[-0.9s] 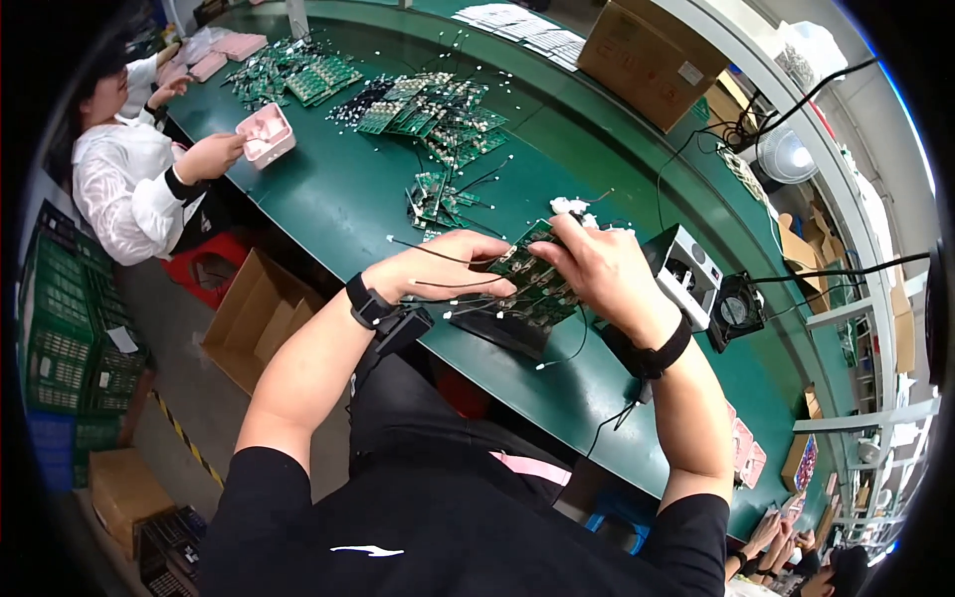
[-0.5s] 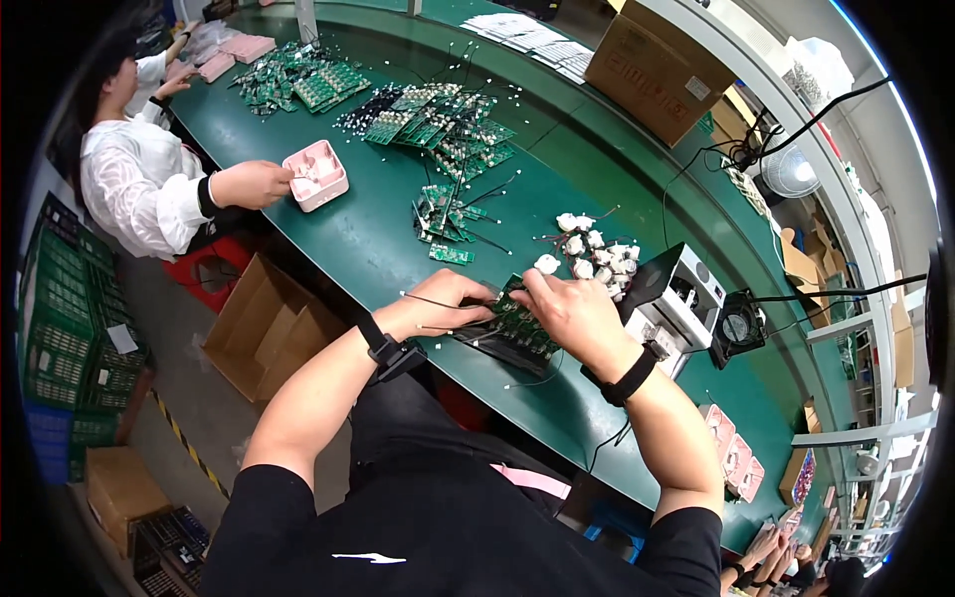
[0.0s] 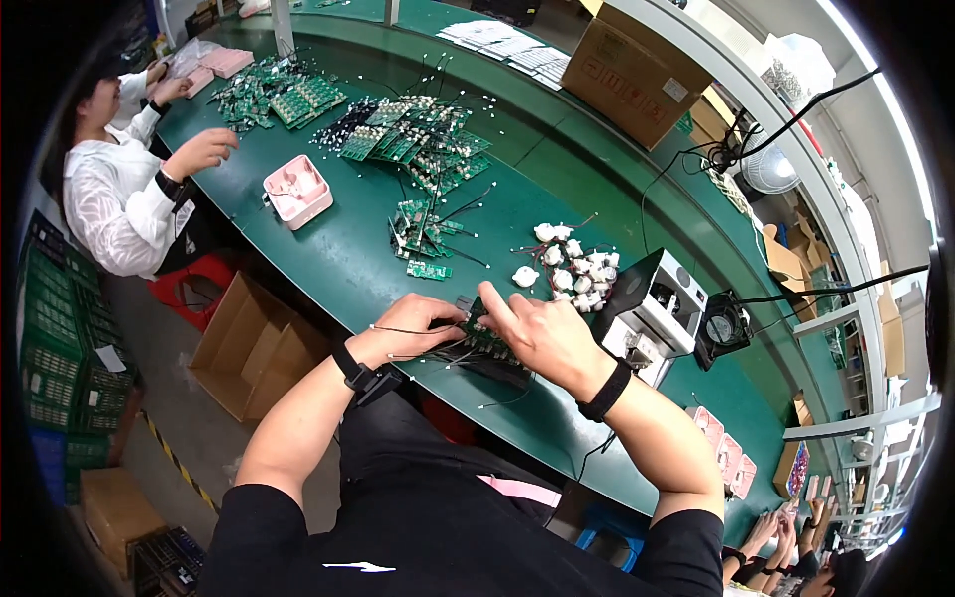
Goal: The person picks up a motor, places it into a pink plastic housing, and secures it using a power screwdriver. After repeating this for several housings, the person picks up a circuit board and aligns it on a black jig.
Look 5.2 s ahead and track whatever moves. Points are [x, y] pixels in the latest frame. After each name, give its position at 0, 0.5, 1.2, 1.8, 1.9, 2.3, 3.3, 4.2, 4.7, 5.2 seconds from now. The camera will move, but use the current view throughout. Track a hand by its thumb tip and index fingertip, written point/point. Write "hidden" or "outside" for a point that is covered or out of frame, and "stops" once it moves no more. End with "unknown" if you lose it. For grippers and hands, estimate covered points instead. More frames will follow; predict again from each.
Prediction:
green circuit board panel with wires: [489, 331] [500, 324] [506, 326] [488, 317] [487, 316] [472, 301] [441, 357] [415, 232] stops
left hand: [460, 334]/[462, 321] [465, 325]/[462, 312] [497, 333]/[505, 316] [493, 324]/[497, 307] [492, 321]/[495, 305] [470, 314]/[485, 307] [417, 305]/[479, 319] [409, 213]/[392, 184] [378, 180]/[357, 165] [348, 144]/[351, 149]
right hand: [487, 324]/[505, 309] [495, 271]/[512, 261] [494, 278]/[518, 272] [470, 273]/[491, 261] [470, 270]/[491, 259] [464, 239]/[478, 236] [426, 328]/[439, 325] [578, 384]/[590, 373] [544, 404]/[550, 406] [545, 396]/[549, 399]

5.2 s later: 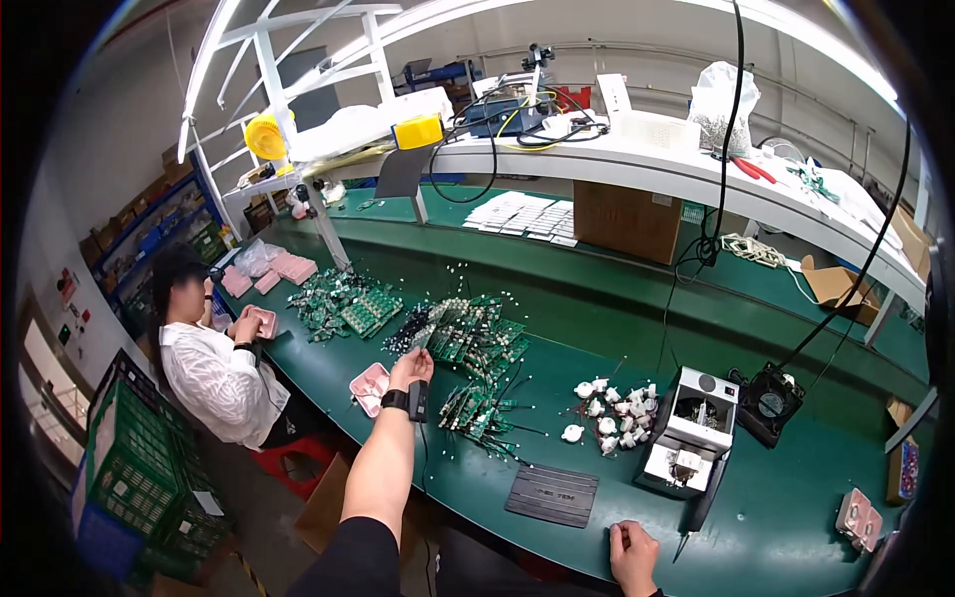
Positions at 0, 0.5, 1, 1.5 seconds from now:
green circuit board panel with wires: [445, 325] [496, 365] [581, 471] [539, 495]
left hand: [413, 345]/[416, 349] [464, 403]/[463, 395] [528, 515]/[511, 476] [536, 519]/[525, 489]
right hand: [614, 529]/[620, 530] [640, 516]/[644, 511] [601, 468]/[610, 445] [560, 499]/[571, 484]

